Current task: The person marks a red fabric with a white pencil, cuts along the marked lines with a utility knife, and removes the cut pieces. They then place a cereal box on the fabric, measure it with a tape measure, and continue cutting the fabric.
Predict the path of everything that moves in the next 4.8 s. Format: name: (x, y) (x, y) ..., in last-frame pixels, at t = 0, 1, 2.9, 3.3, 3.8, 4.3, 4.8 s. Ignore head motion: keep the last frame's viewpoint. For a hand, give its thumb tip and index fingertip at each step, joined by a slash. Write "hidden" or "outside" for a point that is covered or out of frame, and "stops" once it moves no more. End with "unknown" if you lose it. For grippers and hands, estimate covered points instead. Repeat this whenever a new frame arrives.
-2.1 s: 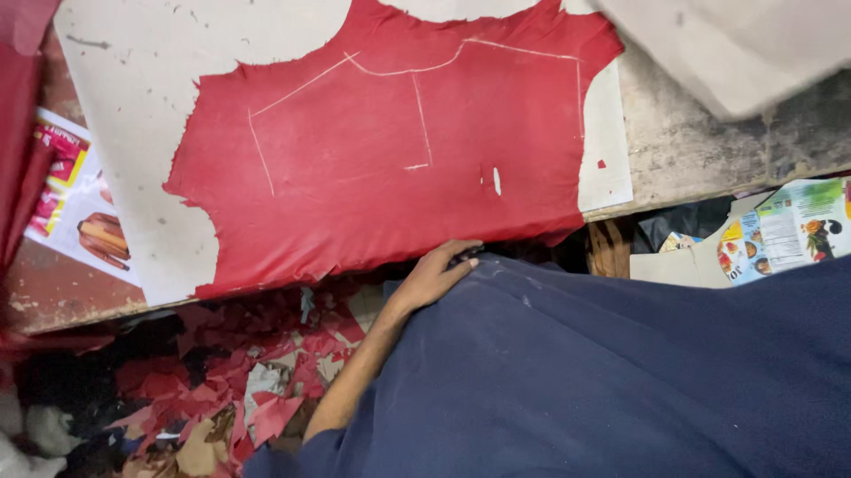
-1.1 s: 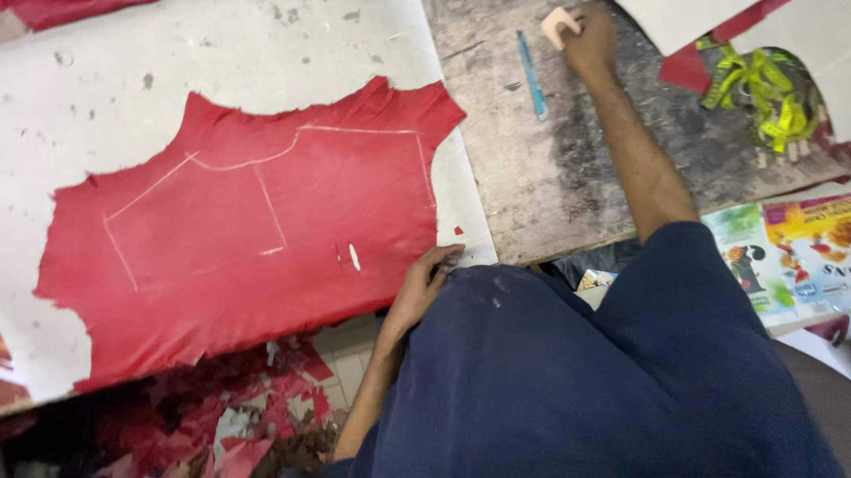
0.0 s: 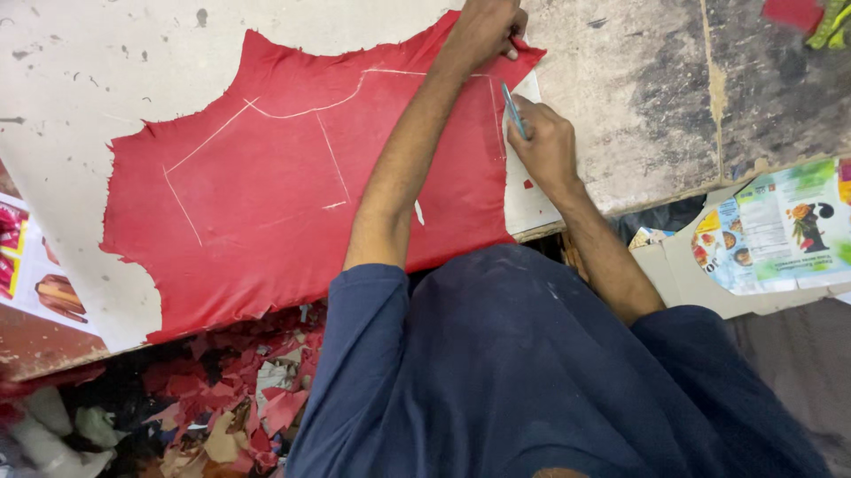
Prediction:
blue utility knife: (515, 113) (503, 108) (606, 175) (691, 129) (693, 129) (772, 85) (769, 83)
left hand: (522, 54)/(525, 27) (532, 52)/(529, 34) (472, 29)/outside (525, 256)/(532, 201) (523, 266)/(532, 215) (518, 260)/(532, 215) (512, 247)/(527, 222)
right hand: (513, 125)/(515, 98) (505, 117)/(505, 91) (608, 188)/(615, 177) (704, 134)/(713, 134) (711, 140)/(707, 136) (780, 103)/(787, 102) (761, 108)/(779, 83)

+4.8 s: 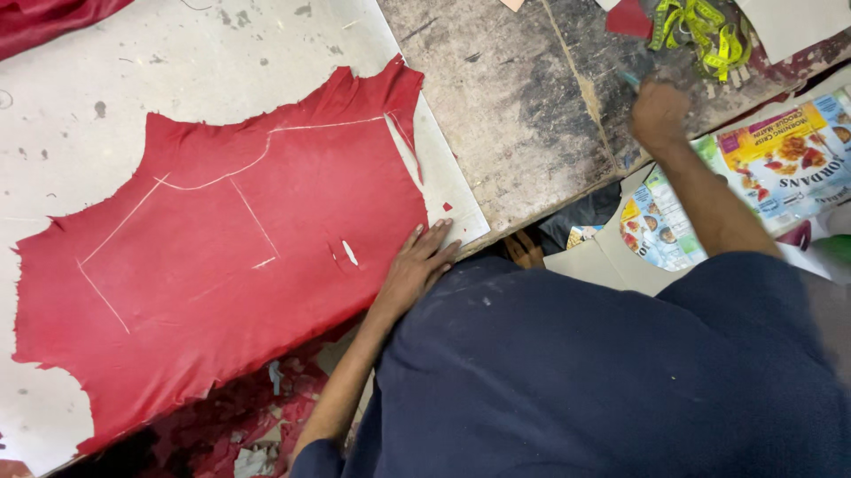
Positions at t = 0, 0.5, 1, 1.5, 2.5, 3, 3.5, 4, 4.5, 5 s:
blue utility knife: (630, 81) (411, 217) (379, 228) (404, 245) (339, 127) (385, 124) (462, 113) (315, 160) (211, 176) (211, 173)
red leather hide: (233, 252) (233, 252) (233, 252) (267, 239) (260, 242) (264, 250) (264, 243) (253, 242) (250, 255) (243, 261)
left hand: (450, 267)/(459, 240) (384, 304)/(397, 293) (336, 307)/(351, 301) (222, 124)/(167, 85) (282, 115)/(270, 120) (277, 113)/(264, 121) (270, 102)/(257, 111) (179, 133)/(151, 118) (181, 145)/(173, 147) (193, 150)/(178, 145)
right hand: (635, 102)/(644, 80) (417, 225)/(407, 210) (388, 248)/(379, 226) (402, 250)/(400, 236) (313, 131)/(307, 127) (357, 128)/(354, 126) (435, 115)/(438, 115) (327, 152)/(321, 145) (215, 181)/(215, 174) (216, 179)/(221, 174)

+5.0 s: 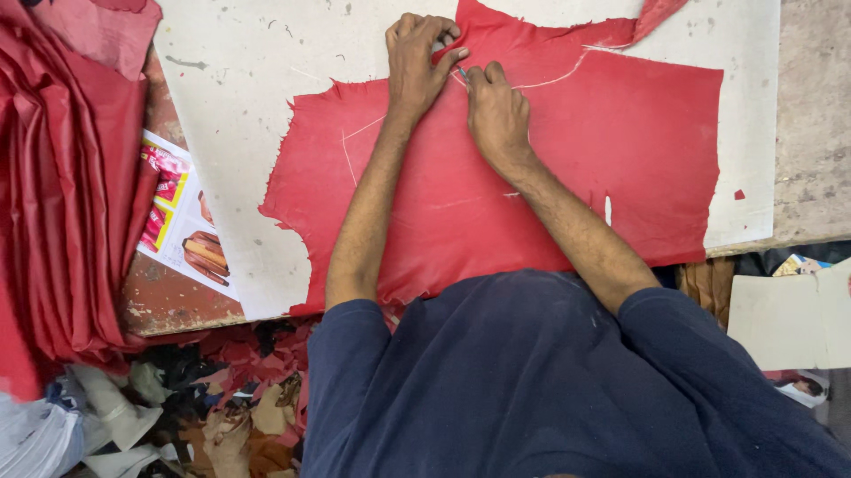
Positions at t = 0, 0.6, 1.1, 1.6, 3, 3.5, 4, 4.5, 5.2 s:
blue utility knife: (467, 77) (479, 88) (547, 95) (583, 81) hidden (542, 77) (492, 27) (384, 106) (485, 52)
red leather hide: (479, 183) (482, 185) (486, 182) (484, 185) (485, 183) (489, 182) (488, 189) (486, 202) (485, 186)
left hand: (464, 46)/(453, 36) (464, 47)/(456, 33) (461, 50)/(452, 37) (461, 53)/(451, 40) (462, 44)/(455, 19) (459, 27)/(440, 21) (358, 87)/(324, 66) (321, 92)/(313, 102) (312, 97)/(308, 105)
right hand: (470, 85)/(476, 81) (486, 95)/(485, 91) (521, 97)/(511, 90) (571, 89)/(561, 86) unknown

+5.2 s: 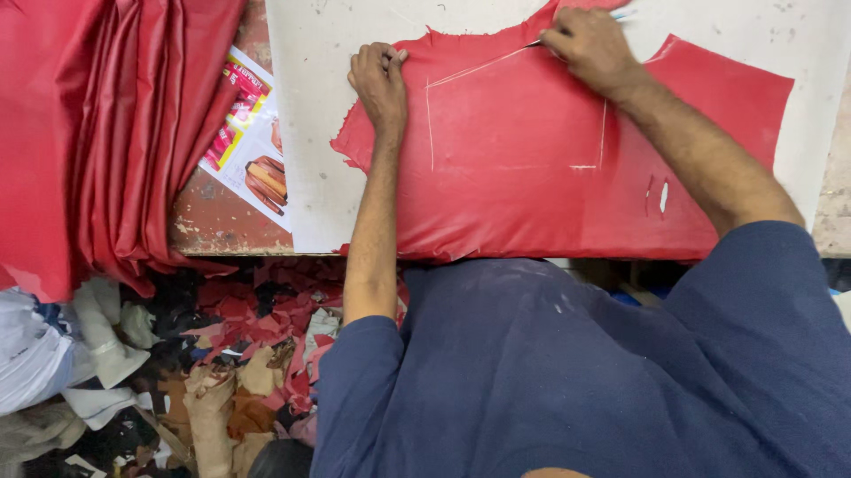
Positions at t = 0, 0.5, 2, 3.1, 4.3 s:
blue utility knife: (580, 29) (484, 135) (452, 206) (489, 190) (651, 185)
red leather hide: (552, 159) (563, 160) hidden (557, 205) (557, 205)
left hand: (400, 47)/(395, 54) (419, 51)/(396, 38) unknown
right hand: (553, 45)/(547, 42) (491, 132)/(488, 120) (447, 207)/(452, 193) (463, 195)/(460, 189) (626, 195)/(612, 185)

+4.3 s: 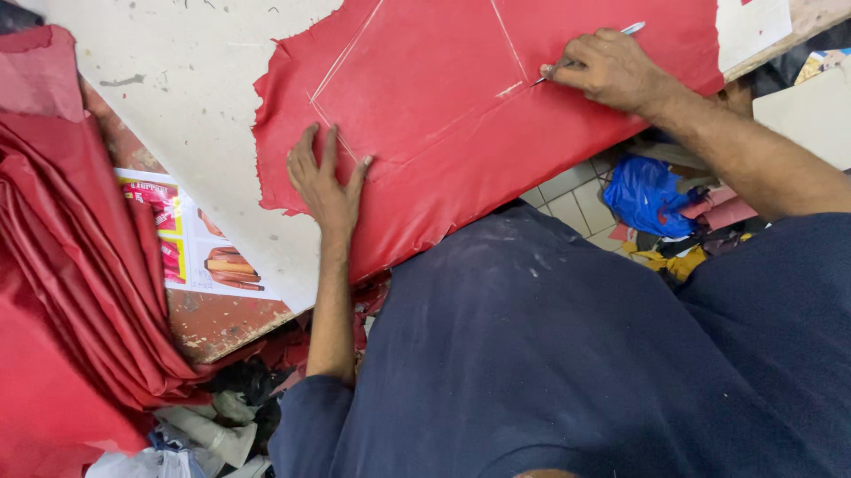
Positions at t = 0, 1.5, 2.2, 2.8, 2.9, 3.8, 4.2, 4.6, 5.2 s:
blue utility knife: (589, 53) (602, 69) (634, 64) (633, 59) (646, 57) (575, 75) (613, 49) outside outside
left hand: (368, 158)/(334, 127) (484, 46)/outside (530, 69)/outside (535, 67)/(526, 1) (534, 68)/(528, 2) (534, 68)/(528, 3) (534, 71)/(527, 6) (536, 67)/outside outside
right hand: (569, 76)/(550, 75) (586, 74)/(596, 27) (620, 69)/(636, 22) (616, 61)/(646, 14) (626, 63)/(660, 21) (553, 97)/(544, 88) (583, 79)/(576, 72) outside outside

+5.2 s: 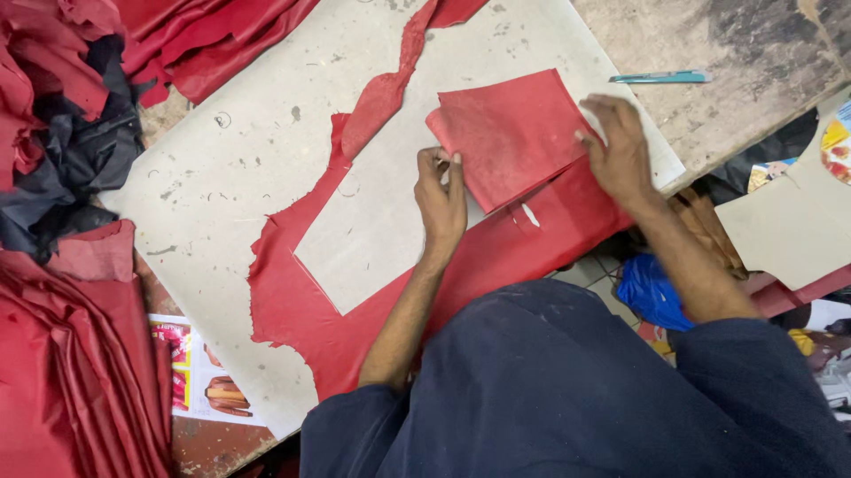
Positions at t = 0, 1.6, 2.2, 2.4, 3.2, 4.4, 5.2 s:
blue utility knife: (661, 78) (661, 78) (636, 54) (464, 93) (335, 141) (633, 180) (646, 92)
red leather hide: (465, 266) (465, 266) (439, 284) (431, 290) (431, 289) (440, 264) (449, 271)
narrow red leather scrap strip: (376, 104) (376, 104) (376, 104) (376, 104) (316, 160) (446, 388) hidden
left hand: (455, 155)/(448, 158) outside (276, 284)/(243, 281) (277, 247)/(242, 256) (262, 216)/(262, 223) (430, 400)/(421, 395) (318, 312)/(299, 329)
right hand: (584, 133)/(589, 105) (575, 212)/(574, 200) (633, 70)/(630, 68) (494, 116)/(466, 94) (357, 140)/(343, 111) (634, 179)/(621, 182) (620, 180)/(634, 176)

